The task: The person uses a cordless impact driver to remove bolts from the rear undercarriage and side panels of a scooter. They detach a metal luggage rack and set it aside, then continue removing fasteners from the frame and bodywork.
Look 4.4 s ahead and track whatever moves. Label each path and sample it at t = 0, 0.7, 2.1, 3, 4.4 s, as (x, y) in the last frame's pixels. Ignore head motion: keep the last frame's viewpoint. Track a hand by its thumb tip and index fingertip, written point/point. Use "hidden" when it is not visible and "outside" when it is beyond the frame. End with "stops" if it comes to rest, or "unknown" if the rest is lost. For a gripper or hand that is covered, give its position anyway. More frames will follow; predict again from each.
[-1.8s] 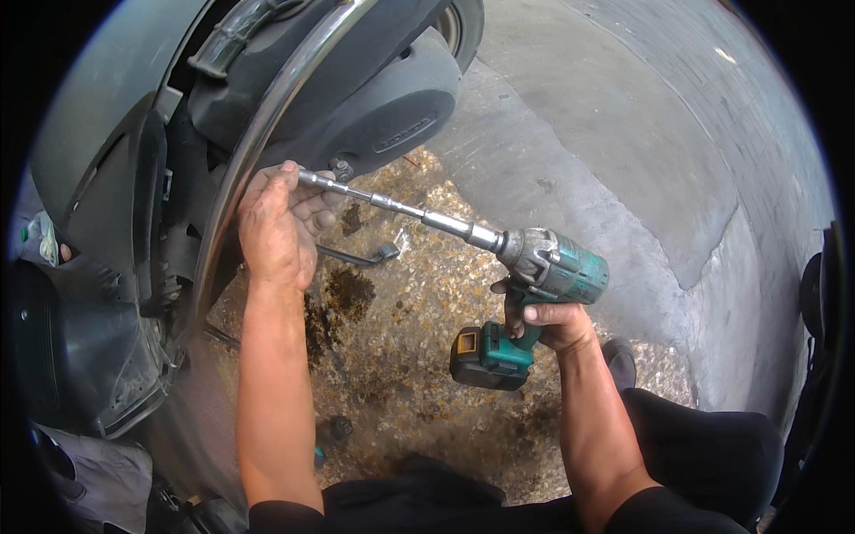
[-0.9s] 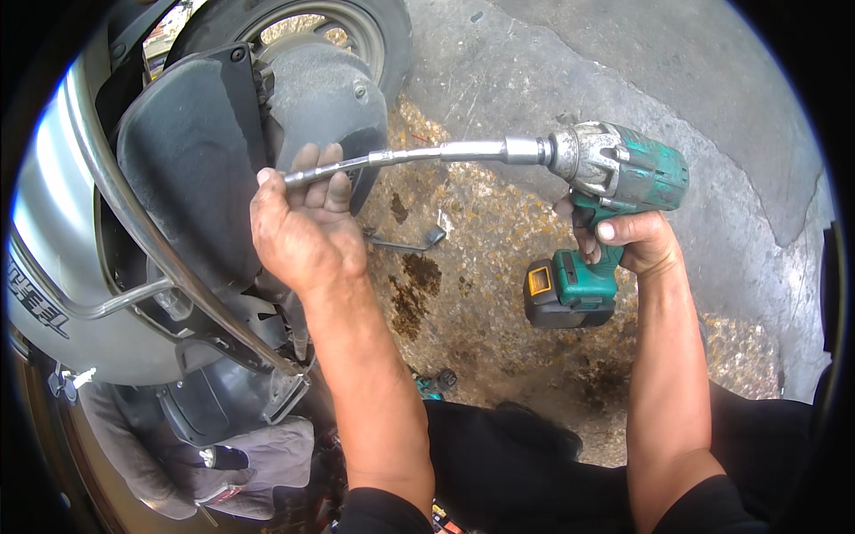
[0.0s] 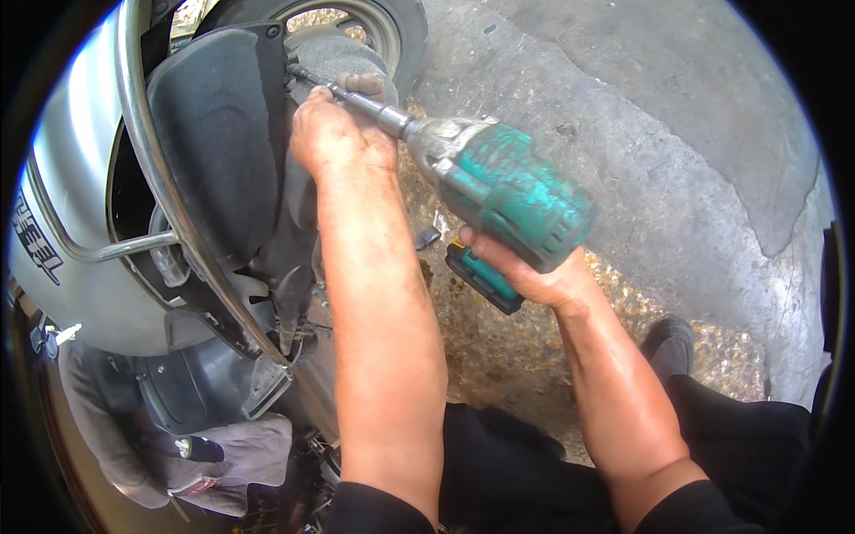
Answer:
teal cordless impact wrench with long socket extension: (494, 187) (457, 238) (344, 263) (362, 293) (489, 296)
left hand: (317, 93)/(328, 83) (325, 107)/(333, 104) (323, 78)/(328, 76) (325, 98)/(324, 96) (458, 207)/(464, 201)
right hand: (463, 244)/(470, 207) (417, 277)/(425, 250) (465, 266)/(458, 235) (499, 275)/(498, 230) (586, 266)/(565, 252)

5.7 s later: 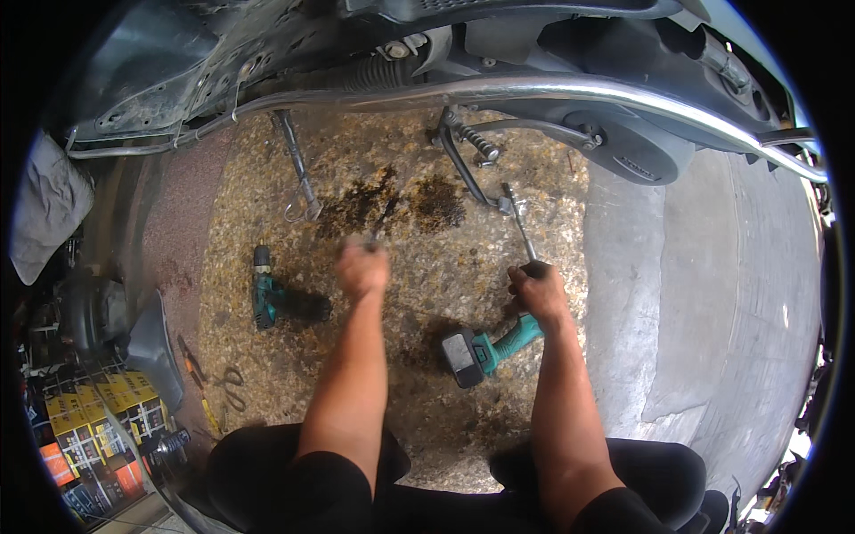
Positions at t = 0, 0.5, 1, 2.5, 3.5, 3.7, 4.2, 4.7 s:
small teal and black cordless drill: (271, 300) (271, 299) (297, 332) hidden hidden hidden hidden hidden
left hand: (375, 247)/(365, 246) (295, 288)/(290, 299) (314, 404)/(373, 394) outside outside outside outside outside
right hand: (512, 270)/(513, 282) (464, 258)/(468, 263) (390, 420)/(400, 444) unknown

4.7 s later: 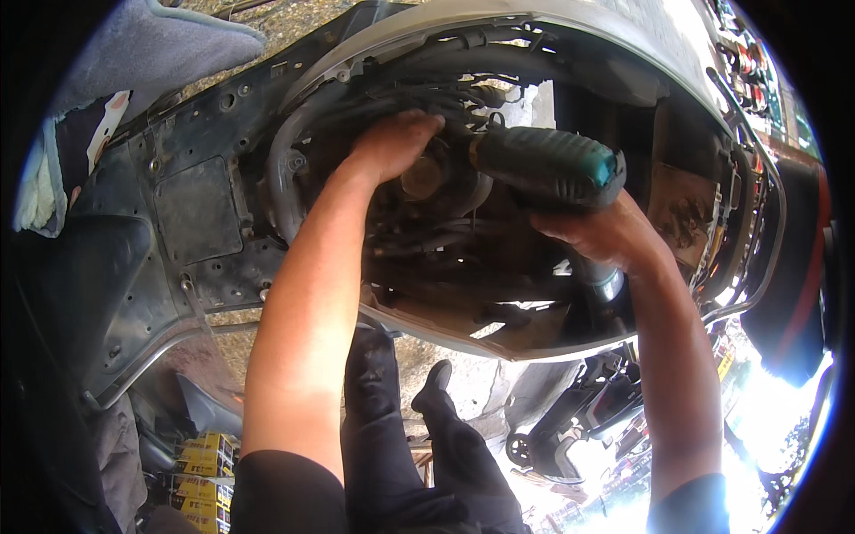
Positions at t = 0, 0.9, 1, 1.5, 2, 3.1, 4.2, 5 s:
small teal and black cordless drill: (548, 167) (213, 294) (205, 283) (199, 271) stops
left hand: (438, 120)/(428, 126) (177, 278)/(186, 272) (171, 269)/(176, 267) (451, 253)/(443, 237) (458, 224)/(454, 218) (424, 253)/(409, 243) (433, 254)/(414, 243) (357, 256)/(346, 246)
right hand: (540, 219)/(530, 175) (543, 355)/(552, 323) (668, 294)/(674, 277) (693, 278)/(703, 268) stops

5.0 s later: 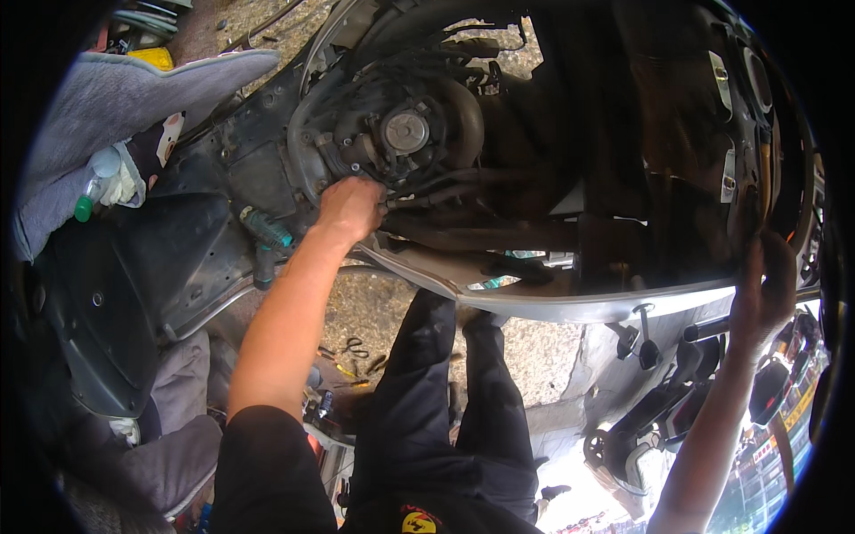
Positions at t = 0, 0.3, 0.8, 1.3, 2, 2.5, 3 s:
left hand: (382, 211)/(375, 203) (378, 218)/(372, 212) (383, 215)/(386, 206) (389, 220)/(392, 211) (390, 222)/(387, 214) (285, 170)/(288, 162) (308, 139)/(316, 130)
right hand: (758, 241)/(767, 228) (755, 240)/(764, 229) (466, 247)/(455, 226) (444, 219)/(454, 218) (429, 226)/(428, 219) (355, 170)/(360, 161) (342, 156)/(345, 149)

